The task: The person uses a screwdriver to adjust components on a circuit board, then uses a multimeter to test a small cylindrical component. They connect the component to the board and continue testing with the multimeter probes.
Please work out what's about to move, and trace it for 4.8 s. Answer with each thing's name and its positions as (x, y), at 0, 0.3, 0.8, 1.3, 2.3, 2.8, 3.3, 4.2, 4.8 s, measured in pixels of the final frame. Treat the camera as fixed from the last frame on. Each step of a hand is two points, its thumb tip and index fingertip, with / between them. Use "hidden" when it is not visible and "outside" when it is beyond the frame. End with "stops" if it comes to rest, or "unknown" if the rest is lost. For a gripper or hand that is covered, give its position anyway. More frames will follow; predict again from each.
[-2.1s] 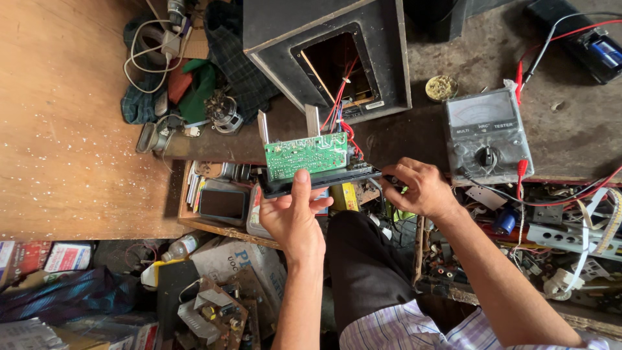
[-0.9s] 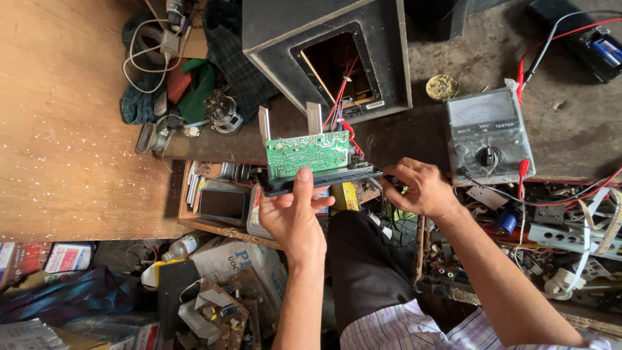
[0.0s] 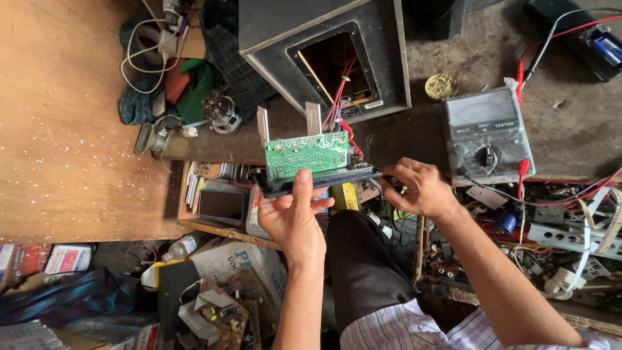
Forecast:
circuit board assembly with black panel and heat sink: (309, 159) (309, 160) (308, 162) (308, 162) (305, 162) (310, 160) (320, 157) (321, 186) (318, 190)
small black cylindrical capacitor: hidden hidden hidden hidden (397, 180) (401, 184) (405, 191) (384, 150) (383, 151)
left hand: (304, 173)/(298, 172) (303, 174)/(295, 173) (301, 175)/(301, 190) (303, 176)/(292, 169) (301, 186)/(286, 174) (310, 178)/(305, 164) (306, 167)/(305, 153) (300, 182)/(309, 179) (299, 185)/(307, 185)
right hand: (385, 183)/(383, 173) (385, 183)/(384, 173) (384, 182)/(382, 173) (384, 184)/(380, 173) (383, 180)/(383, 171) (386, 182)/(386, 173) (387, 183)/(386, 174) (391, 147)/(386, 132) (392, 147)/(387, 139)

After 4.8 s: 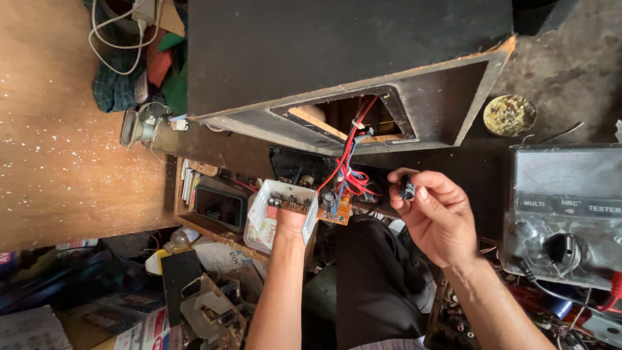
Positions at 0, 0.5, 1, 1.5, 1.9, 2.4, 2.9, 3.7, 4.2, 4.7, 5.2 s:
circuit board assembly with black panel and heat sink: (317, 191) (321, 202) (319, 192) (316, 192) (325, 185) (306, 190) (336, 180) stops
small black cylindrical capacitor: (407, 189) (410, 192) (407, 191) (409, 190) (411, 201) (378, 243) (405, 228) (446, 205) stops
left hand: (295, 185)/(305, 184) (288, 184)/(295, 178) (289, 167)/(298, 162) (289, 168)/(301, 164) (292, 160)/(305, 155) (281, 174)/(287, 168) (245, 245)/(236, 229) (259, 225)/(251, 225) (258, 224)/(253, 226) (266, 223)/(261, 225) (270, 225)/(265, 230)
right hand: (423, 194)/(419, 183) (418, 202)/(425, 188) (416, 200)/(422, 186) (421, 196)/(422, 181) (418, 214)/(419, 185) (384, 256)/(382, 227) (428, 210)/(411, 193) outside outside outside unknown

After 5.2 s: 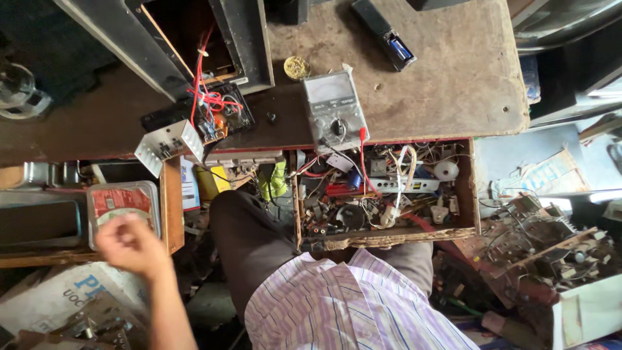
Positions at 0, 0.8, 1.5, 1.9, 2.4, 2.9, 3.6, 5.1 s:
gray analog multimeter: (333, 111) (363, 82) (355, 76) stops
red multimeter probe: (412, 125) (467, 184) hidden hidden (288, 249) (399, 227) (456, 204) (367, 213)
black multimeter probe: hidden (508, 186) hidden hidden hidden (415, 259) (477, 224) (385, 216)
wooden drawer full of electronic parts: (385, 192) (385, 192) (385, 192) (392, 182) (389, 147) stops
left hand: (130, 212)/(125, 220) (375, 155)/(377, 126) (318, 215)/(306, 204) (355, 252)/(350, 239) (313, 282)/(303, 271) (254, 180)/(250, 179) (246, 171)/(215, 151) (303, 220)/(295, 191)
right hand: (566, 175)/(559, 153) (511, 201)/(500, 177) (404, 238)/(410, 217) (405, 226)/(413, 210) (389, 281)/(371, 225) (426, 250)/(396, 245) (482, 235)/(456, 229) (382, 235)/(365, 217)

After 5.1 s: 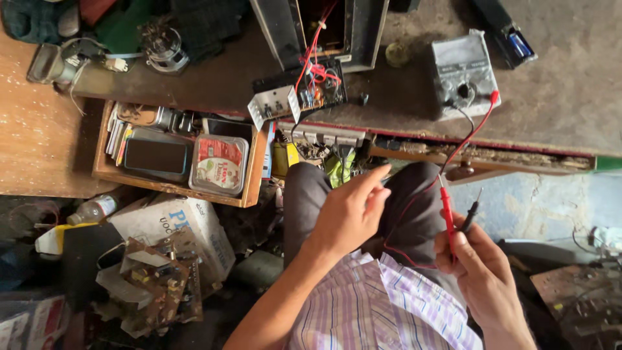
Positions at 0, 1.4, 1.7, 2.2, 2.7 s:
red multimeter probe: (447, 212) (286, 81) (300, 91) (298, 95) (298, 98)
black multimeter probe: (468, 219) (373, 138) (371, 124) stops
left hand: (388, 193)/(390, 163) (302, 83)/(297, 77) (314, 95)/(306, 86) (310, 96)/(304, 89) (313, 97)/(304, 91)
right hand: (459, 237)/(443, 216) (390, 133)/(370, 126) (357, 120)/(366, 113) (352, 121)/(354, 117) (350, 119)/(357, 114)

